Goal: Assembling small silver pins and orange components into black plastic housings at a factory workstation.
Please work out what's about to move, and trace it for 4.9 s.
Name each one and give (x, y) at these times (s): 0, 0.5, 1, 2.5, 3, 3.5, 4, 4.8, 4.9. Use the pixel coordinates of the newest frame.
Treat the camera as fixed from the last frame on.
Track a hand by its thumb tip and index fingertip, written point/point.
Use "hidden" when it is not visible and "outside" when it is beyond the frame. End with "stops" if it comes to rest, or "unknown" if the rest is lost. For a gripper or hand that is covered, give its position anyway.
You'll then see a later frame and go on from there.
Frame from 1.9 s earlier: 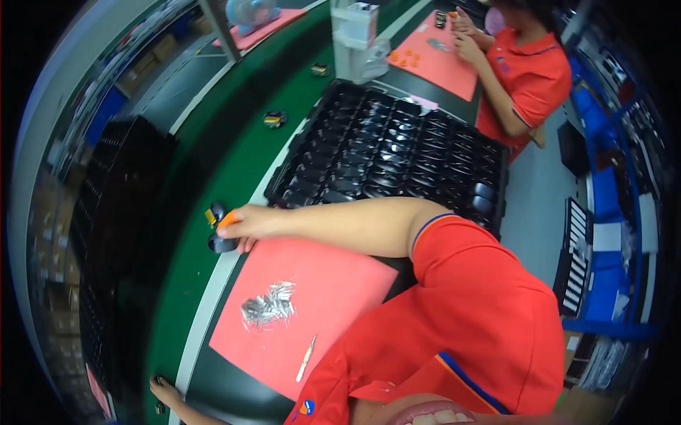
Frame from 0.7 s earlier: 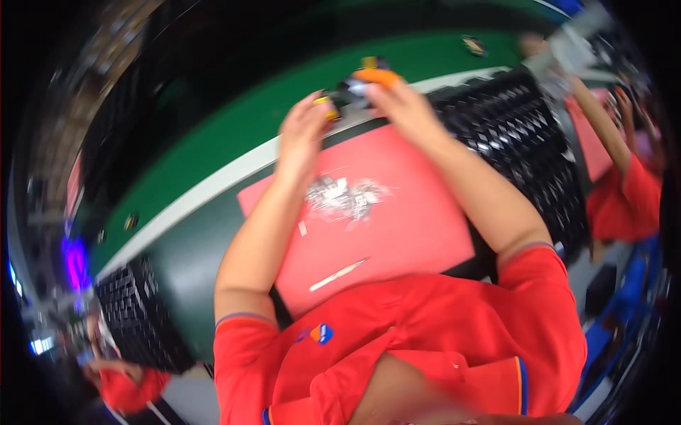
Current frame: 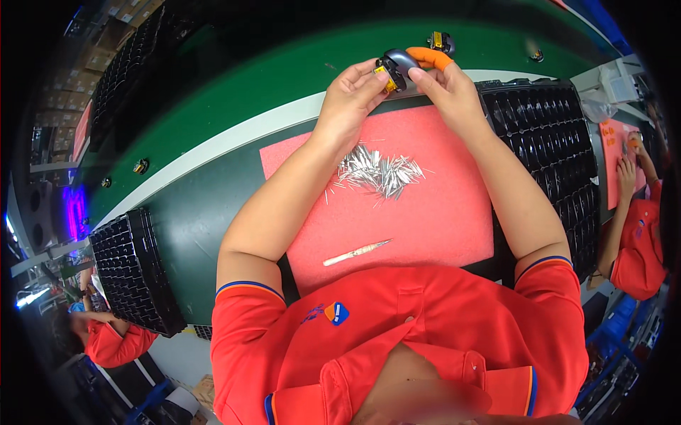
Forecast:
black mouse body with yellow battery: (389, 74) (382, 74) (350, 62) (329, 59) (440, 43) stops
black mouse body with yellow battery: (142, 166) (142, 166) (142, 166) (142, 166) (142, 166) (142, 166) (178, 121) (358, 87) (358, 87)
glossy dark grey mouse cover: (401, 61) (396, 63) (362, 58) (339, 56) (449, 46) stops
glossy dark grey mouse cover: hidden hidden hidden hidden (382, 84) (394, 84) (392, 77) (388, 69) (388, 70)
left hand: (384, 71)/(387, 63) (384, 71)/(383, 60) (364, 59)/(354, 41) (339, 65)/(346, 51) (374, 84)/(384, 66) (341, 63)/(344, 40) (190, 114)/(182, 106) (367, 84)/(359, 65) (368, 85)/(359, 65)
right hand: (412, 73)/(412, 56) (404, 79)/(414, 61) (410, 68)/(413, 52) (571, 164)/(579, 162) (408, 106)/(406, 91) (414, 69)/(402, 70) (410, 70)/(400, 64) (404, 82)/(404, 61) (401, 83)/(403, 61)

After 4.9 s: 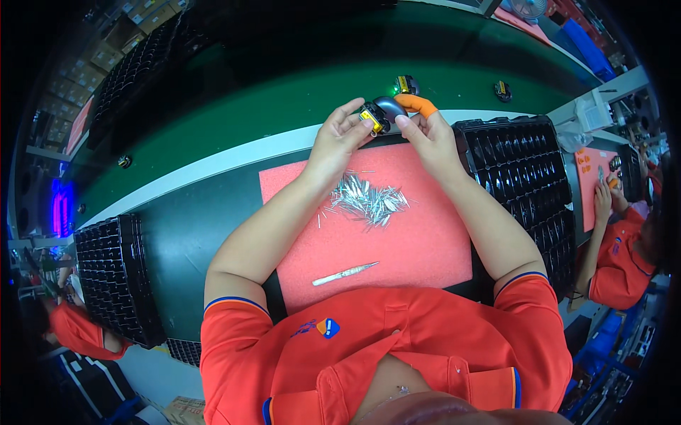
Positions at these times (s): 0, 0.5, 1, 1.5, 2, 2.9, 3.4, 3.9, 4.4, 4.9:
black mouse body with yellow battery: (373, 119) (380, 121) (376, 120) (359, 91) (323, 96) (353, 88) stops
glossy dark grey mouse cover: (390, 107) (390, 111) (383, 112) (371, 87) (334, 93) (362, 88) stops
left hand: (371, 120)/(362, 101) (374, 125)/(371, 106) (371, 122)/(366, 104) (322, 90)/(307, 73) (290, 89)/(280, 76) (284, 93)/(277, 76) (300, 93)/(288, 75) (303, 94)/(294, 74) (289, 93)/(290, 79) (366, 120)/(377, 112)
right hand: (399, 120)/(401, 101) (394, 122)/(402, 103) (389, 126)/(396, 110) (383, 123)/(387, 102) (521, 156)/(522, 144) (561, 220)/(565, 219) (564, 220)/(566, 220) (562, 228)/(568, 221) (568, 222)/(574, 218) (427, 139)/(425, 127)

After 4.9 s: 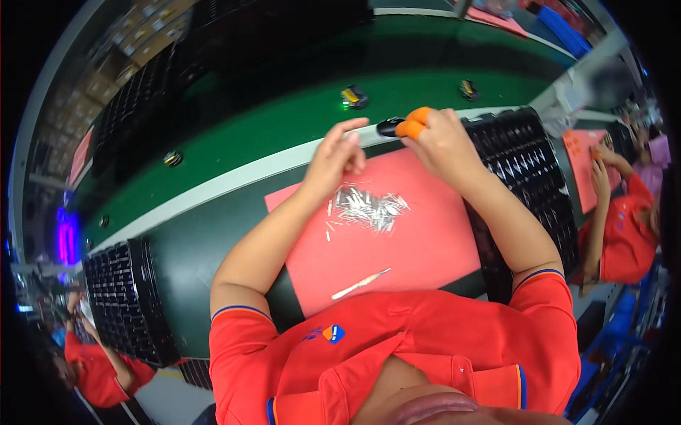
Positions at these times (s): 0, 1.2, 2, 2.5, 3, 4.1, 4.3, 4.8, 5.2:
black mouse body with yellow battery: (172, 159) hidden (321, 124) (349, 129) (352, 131) (282, 114) (289, 114) (312, 108) (312, 108)
black mouse body with yellow battery: (104, 221) (104, 221) (104, 221) (104, 221) (104, 221) (104, 221) (104, 221) (104, 221) (146, 175)
glossy dark grey mouse cover: (390, 127) (370, 131) (370, 114) (364, 119) (362, 120) (291, 110) (297, 111) (320, 106) (320, 106)
left hand: (353, 132)/(363, 124) (191, 147)/(179, 130) (315, 120)/(323, 113) (347, 128)/(347, 115) (351, 131)/(348, 118) (284, 112)/(265, 99) (285, 109)/(270, 99) (211, 118)/(199, 108) (128, 202)/(123, 194)
right hand: (410, 142)/(407, 131) (376, 120)/(368, 116) (380, 115)/(374, 104) (372, 130)/(373, 110) (370, 132)/(375, 115) (373, 139)/(367, 128) (373, 140)/(367, 130) (371, 142)/(366, 133) (371, 146)/(366, 135)

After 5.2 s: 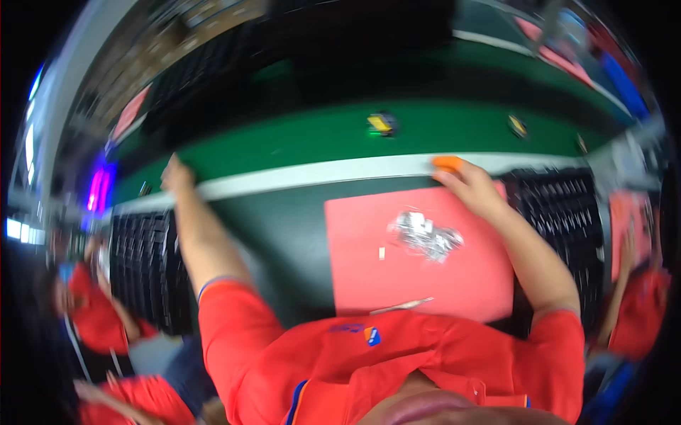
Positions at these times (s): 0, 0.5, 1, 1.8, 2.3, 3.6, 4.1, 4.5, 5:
black mouse body with yellow battery: (188, 164) (242, 127) (463, 175) (427, 165) (434, 166) (444, 160) (410, 138) (383, 140) (348, 144)
glossy dark grey mouse cover: hidden hidden hidden (441, 176) (455, 169) (451, 150) (414, 134) (390, 139) (356, 147)
left hand: (159, 183)/(155, 174) (224, 123)/(230, 121) (409, 144)/(417, 139) (428, 170)/(418, 139) (421, 154)/(420, 134) (431, 157)/(429, 141) (403, 135)/(383, 106) (355, 114)/(341, 98) (419, 212)/(391, 157)
right hand: (430, 174)/(425, 160) (586, 220)/(585, 212) (563, 248)/(568, 245) (451, 193)/(452, 182) (463, 156)/(449, 153) (449, 162)/(459, 143) (495, 173)/(488, 157) (557, 161)/(511, 146) (455, 218)/(389, 200)

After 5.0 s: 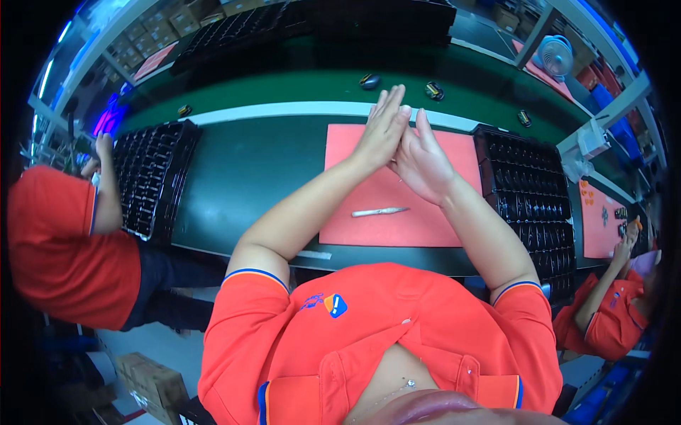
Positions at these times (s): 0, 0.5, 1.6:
left hand: (407, 110)/(394, 87) (353, 143)/(359, 136) (327, 162)/(332, 154)
right hand: (430, 110)/(388, 111) (412, 124)/(381, 151) (356, 162)/(345, 156)

